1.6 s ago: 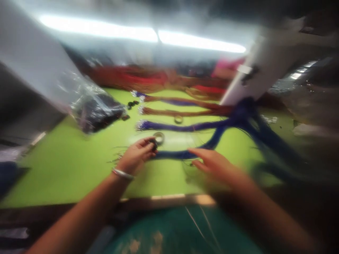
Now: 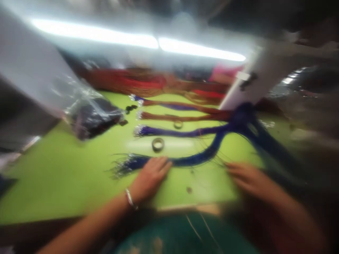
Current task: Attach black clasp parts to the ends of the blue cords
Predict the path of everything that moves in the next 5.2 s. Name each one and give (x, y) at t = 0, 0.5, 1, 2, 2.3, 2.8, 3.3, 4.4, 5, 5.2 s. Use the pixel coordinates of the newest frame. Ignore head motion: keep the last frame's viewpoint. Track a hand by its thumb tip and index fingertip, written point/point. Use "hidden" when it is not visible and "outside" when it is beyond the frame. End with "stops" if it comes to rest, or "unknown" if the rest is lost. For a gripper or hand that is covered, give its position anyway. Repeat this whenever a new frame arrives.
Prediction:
black clasp part: hidden hidden hidden hidden hidden (126, 120) (148, 140) (152, 142) stops
left hand: (163, 173)/(172, 165) (169, 188)/(174, 186) (119, 154)/(124, 147) (144, 150)/(149, 145) (128, 122)/(127, 121) (128, 123)/(127, 119) (152, 144)/(149, 136) (154, 146)/(155, 137) (154, 146)/(155, 137) (155, 148)/(158, 140)
right hand: (234, 179)/(226, 174) (171, 154)/(169, 156) (144, 159)/(146, 162) (157, 152)/(160, 157) (159, 141)/(157, 143) (162, 138)/(159, 141) (161, 142)/(160, 145) (158, 146)/(158, 150) (158, 146)/(160, 149) (158, 148)/(159, 150)

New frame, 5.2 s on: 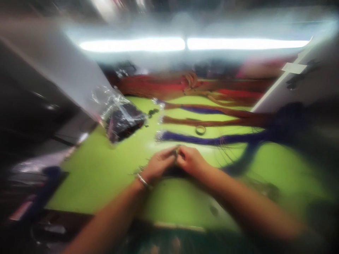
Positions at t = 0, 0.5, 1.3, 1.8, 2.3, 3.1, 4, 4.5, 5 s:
black clasp part: (175, 152) (165, 158) (167, 152) (168, 149) (168, 149) (170, 151) (171, 151) (173, 151) (167, 147)
left hand: (177, 157)/(179, 147) (167, 162)/(170, 157) (175, 175)/(181, 170) (169, 152)/(169, 145) (169, 153)/(170, 145) (171, 153)/(171, 146) (170, 154)/(172, 147) (173, 156)/(175, 149) (169, 149)/(168, 143)
right hand: (179, 156)/(180, 159) (186, 136)/(183, 137) (173, 134)/(175, 137) (176, 152)/(175, 159) (179, 151)/(179, 158) (175, 152)/(176, 157) (178, 154)/(177, 156) (177, 153)/(178, 157) (188, 124)/(185, 125)

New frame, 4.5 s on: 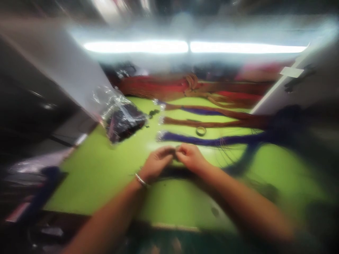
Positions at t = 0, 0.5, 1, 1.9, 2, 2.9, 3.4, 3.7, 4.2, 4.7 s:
black clasp part: (174, 152) (168, 147) (166, 147) (168, 147) (168, 148) (175, 152) (176, 151) (177, 151) hidden hidden
left hand: (174, 157)/(176, 150) (170, 149)/(169, 143) (168, 149)/(167, 143) (169, 149)/(169, 143) (171, 150)/(172, 143) (177, 156)/(177, 149) (177, 155)/(177, 148) (177, 156)/(178, 150) (247, 224)/(258, 219) (173, 162)/(180, 156)
right hand: (178, 154)/(178, 158) (188, 125)/(186, 126) (169, 125)/(168, 123) (187, 124)/(185, 128) (183, 140)/(182, 145) (182, 150)/(184, 156) (182, 151)/(183, 155) (180, 152)/(181, 156) (187, 153)/(187, 156) (161, 162)/(160, 166)

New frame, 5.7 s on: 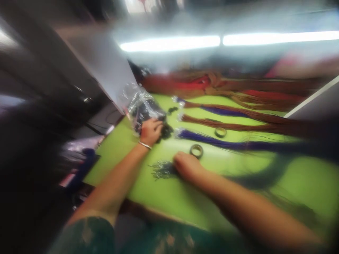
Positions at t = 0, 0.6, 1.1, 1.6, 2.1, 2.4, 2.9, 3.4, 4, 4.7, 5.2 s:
black clasp part: hidden hidden (162, 122) (163, 132) (172, 139) (175, 143) (180, 142) (182, 144) (182, 145) (179, 142) (179, 142)
left hand: (163, 125)/(164, 121) (167, 138)/(170, 130) (162, 124)/(160, 119) (161, 130)/(164, 128) (170, 133)/(169, 131) (174, 137)/(176, 136) (180, 142)/(182, 134) (183, 145)/(184, 136) (184, 145)/(184, 139) (182, 144)/(183, 137) (181, 143)/(182, 137)
right hand: (175, 163)/(177, 164) (175, 162)/(176, 165) (179, 156)/(181, 160) (186, 147)/(186, 150) (181, 145)/(180, 146) (187, 142)/(186, 146) (185, 142)/(188, 150) (187, 144)/(190, 152) (187, 145)/(191, 152) (194, 132)/(193, 132) (195, 127)/(197, 131)

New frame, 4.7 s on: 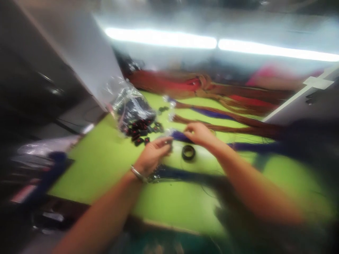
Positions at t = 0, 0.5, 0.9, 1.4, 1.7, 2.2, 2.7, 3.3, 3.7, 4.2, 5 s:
black clasp part: (170, 145) (169, 145) (169, 145) (173, 147) (174, 147) (175, 147) (175, 147) (175, 147) (178, 149) (173, 146) (171, 146)
left hand: (172, 147)/(173, 140) (172, 147)/(172, 140) (173, 148)/(172, 135) (174, 148)/(176, 140) (176, 149)/(177, 141) (176, 150)/(177, 141) (176, 151)/(177, 143) (176, 151)/(177, 144) (179, 153)/(181, 146) (176, 149)/(176, 143) (174, 149)/(174, 142)
right hand: (185, 135)/(183, 135) (185, 130)/(187, 134) (175, 141)/(173, 145) (183, 146)/(182, 153) (183, 147)/(183, 153) (183, 149)/(184, 155) (181, 148)/(183, 155) (184, 149)/(185, 153) (184, 152)/(184, 156) (193, 124)/(194, 125) (184, 115)/(184, 118)

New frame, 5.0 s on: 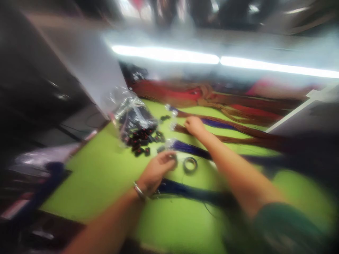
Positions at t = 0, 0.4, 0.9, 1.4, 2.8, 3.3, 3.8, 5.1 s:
black clasp part: (174, 158) (174, 157) (181, 161) (185, 162) (200, 168) hidden hidden hidden
left hand: (177, 161)/(177, 153) (178, 162)/(177, 153) (185, 164)/(184, 156) (185, 166)/(186, 158) (206, 177)/(206, 165) unknown
right hand: (187, 123)/(187, 126) (211, 117)/(207, 119) (192, 157)/(190, 161) (191, 162)/(192, 167) (222, 142)/(216, 141) (198, 168)/(198, 171) (164, 197)/(160, 198) (187, 173)/(191, 180)

